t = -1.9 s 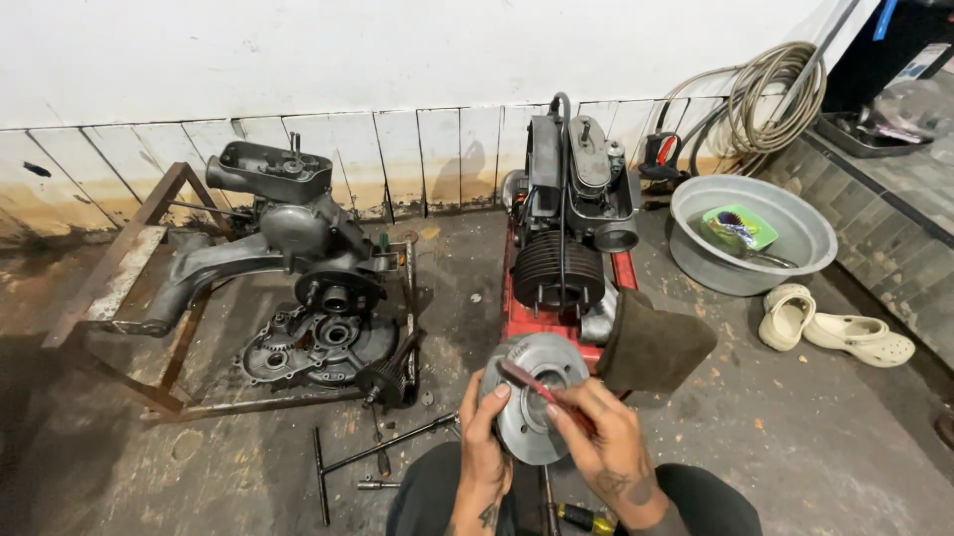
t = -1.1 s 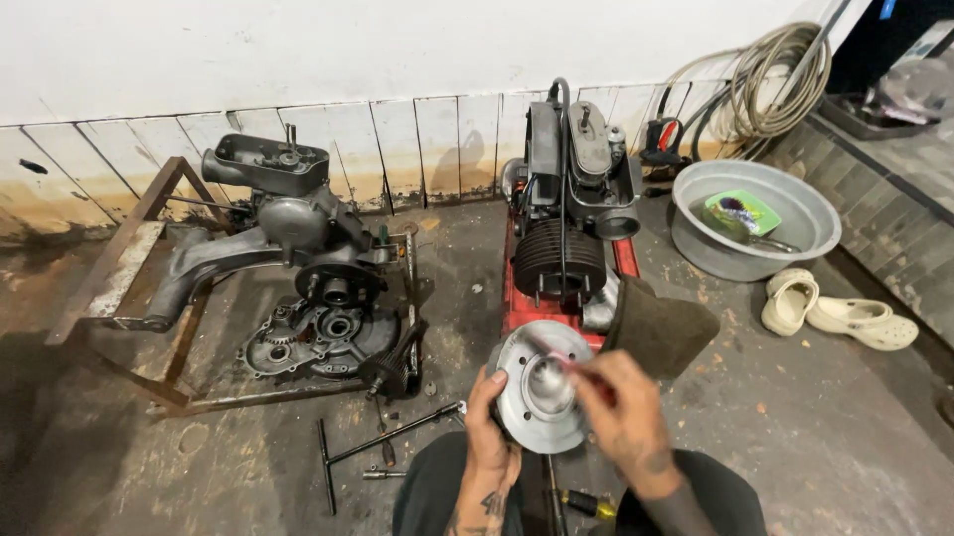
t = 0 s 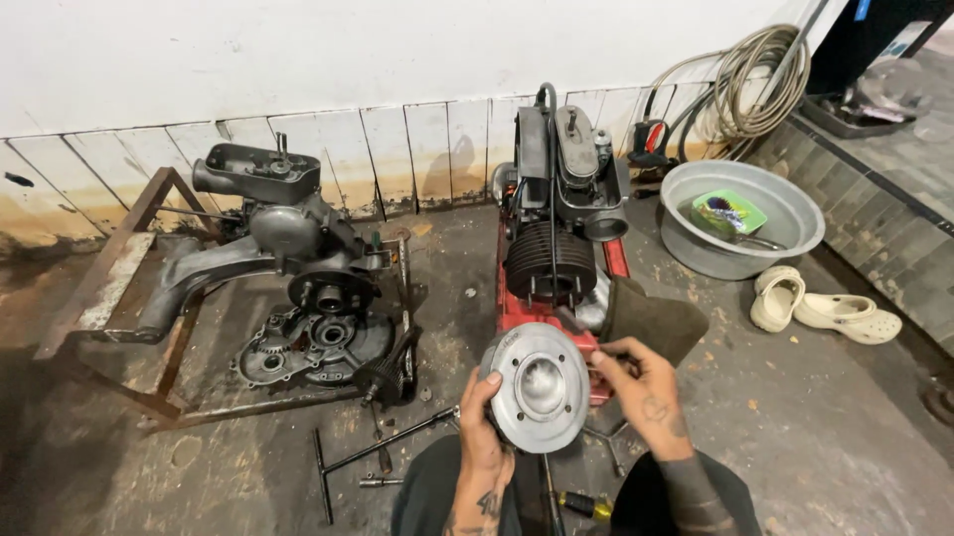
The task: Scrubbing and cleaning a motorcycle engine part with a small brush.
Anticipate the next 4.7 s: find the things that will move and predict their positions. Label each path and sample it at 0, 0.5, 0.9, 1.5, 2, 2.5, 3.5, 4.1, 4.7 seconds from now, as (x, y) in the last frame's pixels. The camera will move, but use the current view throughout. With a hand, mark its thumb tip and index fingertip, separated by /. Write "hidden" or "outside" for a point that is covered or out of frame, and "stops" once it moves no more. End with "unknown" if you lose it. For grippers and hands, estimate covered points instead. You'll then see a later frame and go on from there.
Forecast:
round silver finned cylinder head: (535, 387) (535, 385) (554, 375) (538, 377) (514, 384) (533, 394) (545, 406) stops
small red-handled brush: (592, 347) (577, 331) (589, 322) (575, 312) (595, 356) (608, 346) (587, 373) (580, 374) (575, 372)
left hand: (491, 382)/(504, 358) (471, 377)/(501, 354) (484, 385)/(516, 355) (472, 383)/(510, 351) (444, 385)/(486, 353) (447, 385)/(492, 354) (457, 383)/(509, 355) stops
right hand: (600, 361)/(599, 353) (582, 365)/(565, 358) (614, 356)/(577, 342) (586, 380)/(579, 363) (606, 367)/(595, 357) (619, 359)/(625, 347) (595, 381)/(604, 371) (593, 377)/(601, 371) (579, 385)/(583, 375)

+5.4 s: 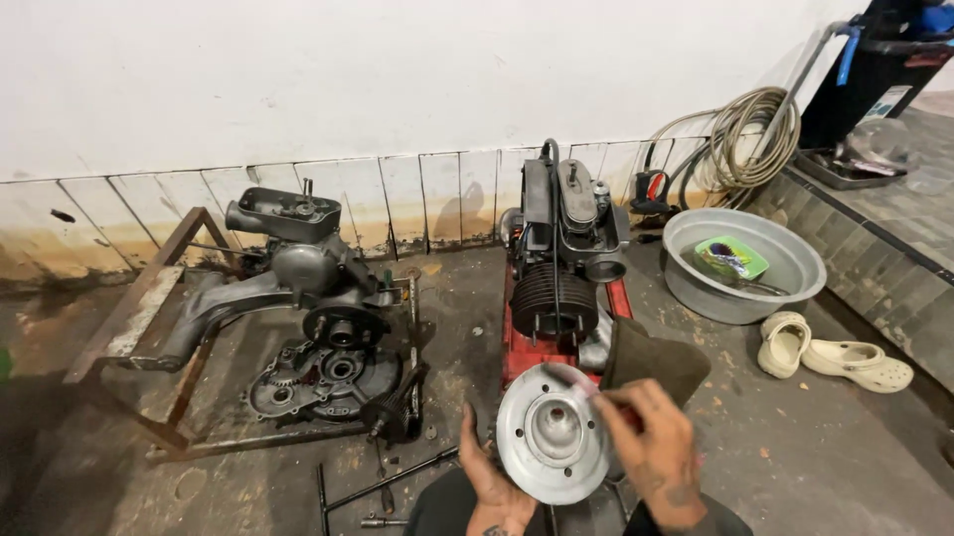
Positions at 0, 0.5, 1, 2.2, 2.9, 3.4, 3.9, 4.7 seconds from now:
small red-handled brush: (599, 395) (568, 415) (605, 392) (580, 414) (591, 403) (568, 417) (594, 398) (576, 418)
right hand: (599, 404)/(606, 399) (574, 428)/(579, 420) (608, 398)/(613, 395) (582, 422)/(587, 418) (594, 412)/(600, 410) (575, 431)/(577, 427) (592, 407)/(600, 404) (579, 429)/(587, 427)

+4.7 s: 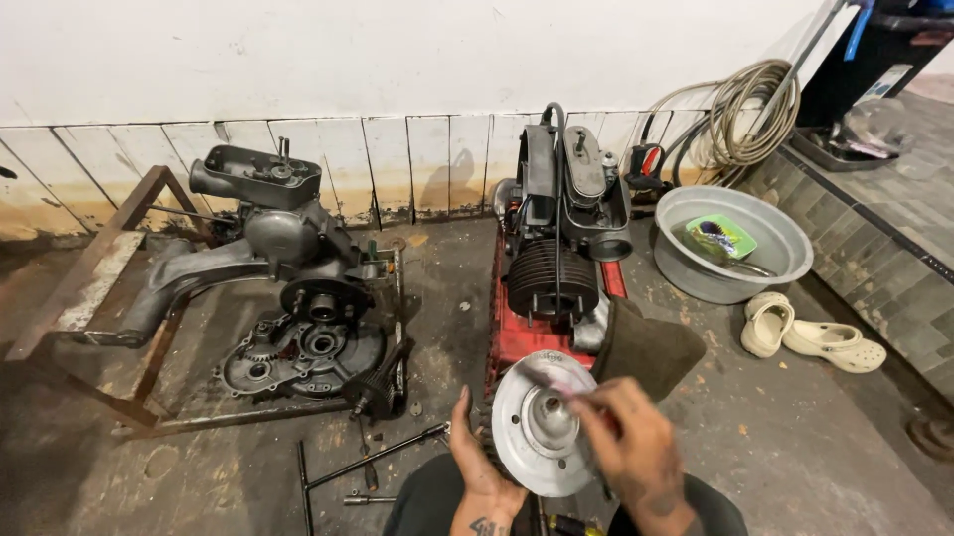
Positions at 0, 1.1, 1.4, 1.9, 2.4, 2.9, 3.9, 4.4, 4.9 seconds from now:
small red-handled brush: (572, 398) (556, 400) (553, 409) (587, 381) (557, 405) (575, 399) (593, 384) (576, 395) (593, 380)
left hand: (464, 393)/(519, 378) (458, 392)/(512, 377) (457, 390)/(500, 388) (457, 393)/(518, 382) (462, 391)/(507, 375) (459, 394)/(512, 376) (469, 395)/(520, 380) (458, 394)/(508, 377) (452, 394)/(509, 378)
right hand: (576, 409)/(583, 406) (563, 415)/(566, 413) (557, 424)/(563, 418) (593, 393)/(598, 388) (558, 422)/(561, 414) (577, 414)/(579, 403) (593, 396)/(596, 390) (580, 412)/(578, 400) (597, 397)/(597, 384)

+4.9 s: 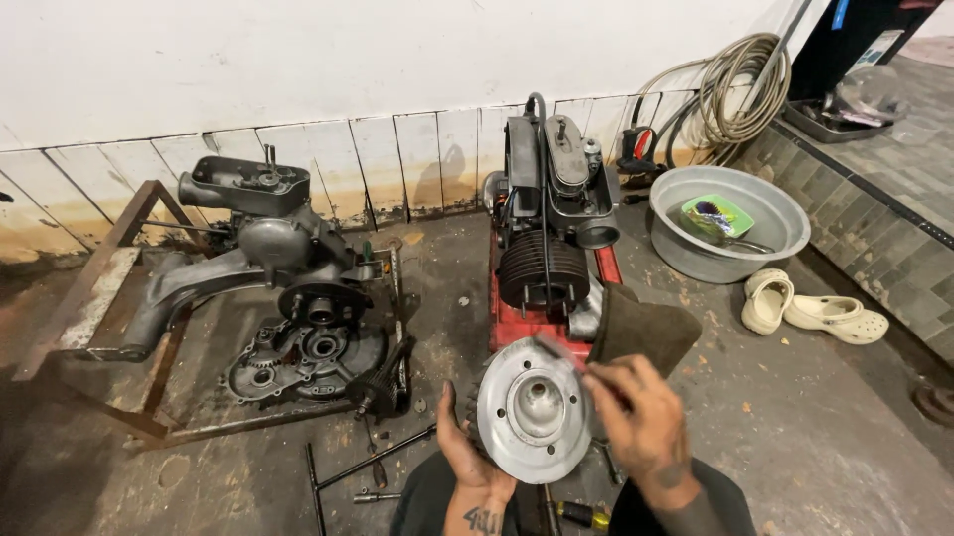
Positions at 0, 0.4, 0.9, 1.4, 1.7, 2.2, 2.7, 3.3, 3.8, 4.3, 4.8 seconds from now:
round silver finned cylinder head: (534, 408) (534, 408) (534, 411) (537, 411) (533, 412) (542, 420) (542, 418) (548, 432) (548, 434) (545, 429) (538, 422)
small red-handled brush: (584, 368) (571, 381) (573, 382) (579, 378) (574, 385) (588, 376) (574, 382) (600, 391) (610, 384) (615, 379) (608, 374)
left hand: (447, 388)/(503, 370) (447, 389)/(507, 369) (448, 388)/(509, 369) (447, 387)/(507, 368) (446, 388)/(510, 370) (455, 389)/(507, 365) (457, 386)/(508, 365) (460, 388)/(535, 376) (456, 388)/(524, 372) (453, 387)/(523, 371) (446, 384)/(514, 368)
right hand: (588, 385)/(588, 371) (577, 398)/(574, 382) (576, 398)/(573, 388) (584, 396)/(583, 385) (578, 402)/(578, 388) (588, 390)/(592, 378) (581, 400)/(575, 386) (596, 406)/(597, 392) (614, 403)/(614, 385) (619, 395)/(619, 378) (617, 392)/(616, 376)

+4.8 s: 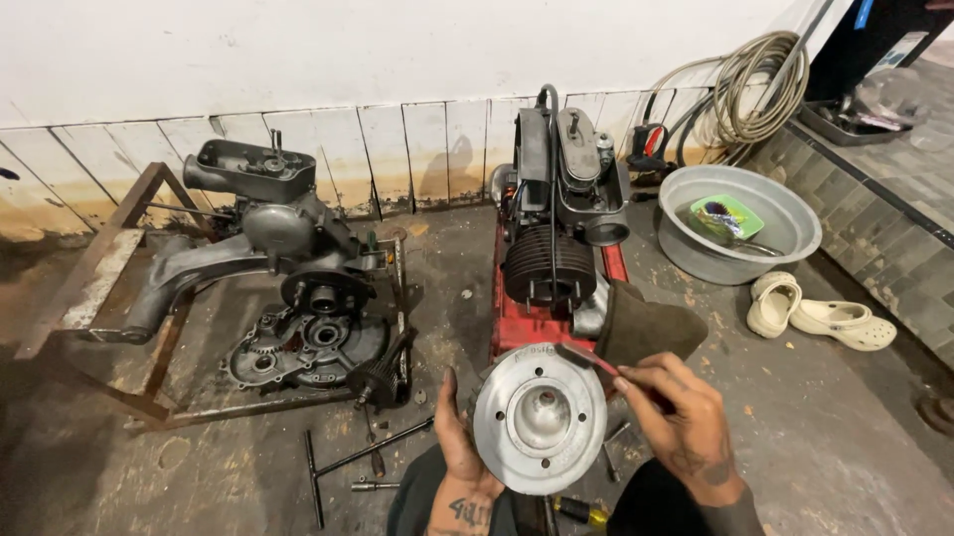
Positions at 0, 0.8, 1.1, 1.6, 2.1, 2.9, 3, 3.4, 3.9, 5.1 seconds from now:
round silver finned cylinder head: (540, 418) (535, 405) (529, 400) (535, 406) (543, 415) (558, 436) (565, 445) (607, 517) (596, 510) (571, 486)
small red-handled brush: (613, 372) (573, 388) (557, 398) (568, 385) (577, 394) (654, 414) (669, 396) (659, 394) (639, 405) (654, 491)
left hand: (447, 377)/(517, 362) (448, 384)/(509, 365) (442, 379)/(499, 358) (451, 376)/(511, 359) (461, 377)/(520, 362) (466, 401)/(535, 381) (474, 400)/(539, 386) (542, 415)/(617, 435) (568, 422)/(600, 436) (569, 451)/(573, 417)
right hand: (621, 391)/(621, 375) (575, 400)/(574, 392) (562, 414)/(564, 411) (573, 401)/(570, 396) (581, 410)/(581, 401) (662, 434)/(658, 419) (678, 422)/(673, 401) (650, 415)/(642, 401) (635, 420)/(616, 414) (640, 502)/(645, 492)

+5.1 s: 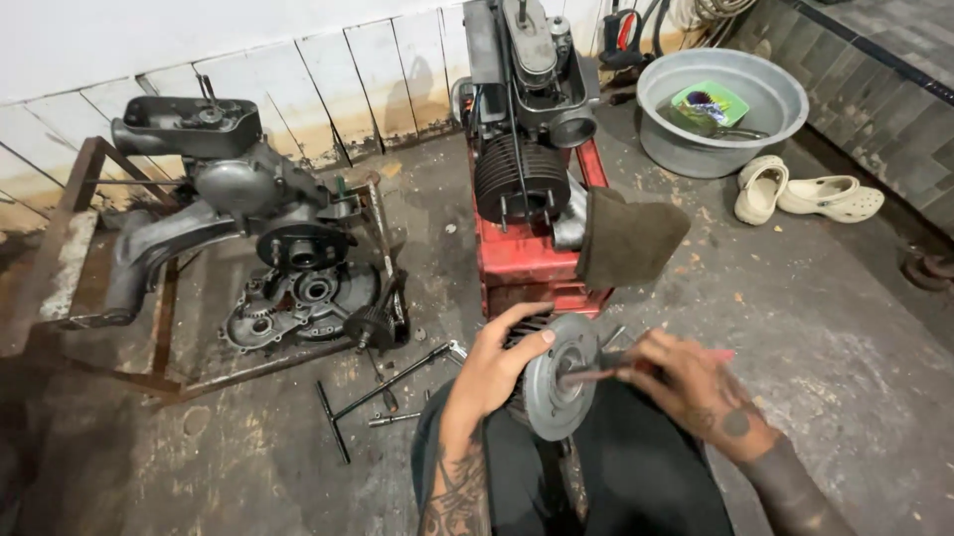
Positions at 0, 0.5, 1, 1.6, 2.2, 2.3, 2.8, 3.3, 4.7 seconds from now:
round silver finned cylinder head: (553, 374) (549, 376) (551, 375) (558, 375) (554, 374) (553, 375) (554, 373) (553, 373) (528, 314)
small red-handled brush: (635, 368) (641, 346) (634, 395) (636, 387) (649, 361) (640, 381) (653, 351) (653, 358) (585, 257)
left hand: (546, 341)/(550, 311) (542, 343)/(544, 312) (542, 342)/(544, 312) (544, 340)/(549, 311) (545, 340)/(546, 311) (545, 339)/(546, 309) (543, 338)/(545, 310) (542, 335)/(542, 310) (461, 306)/(490, 286)
right hand: (623, 380)/(627, 371) (632, 357)/(633, 341) (625, 400)/(629, 394) (626, 393)/(626, 382) (641, 367)/(640, 355) (635, 387)/(636, 380) (636, 360)/(636, 345) (636, 367)/(639, 352) (591, 252)/(554, 255)

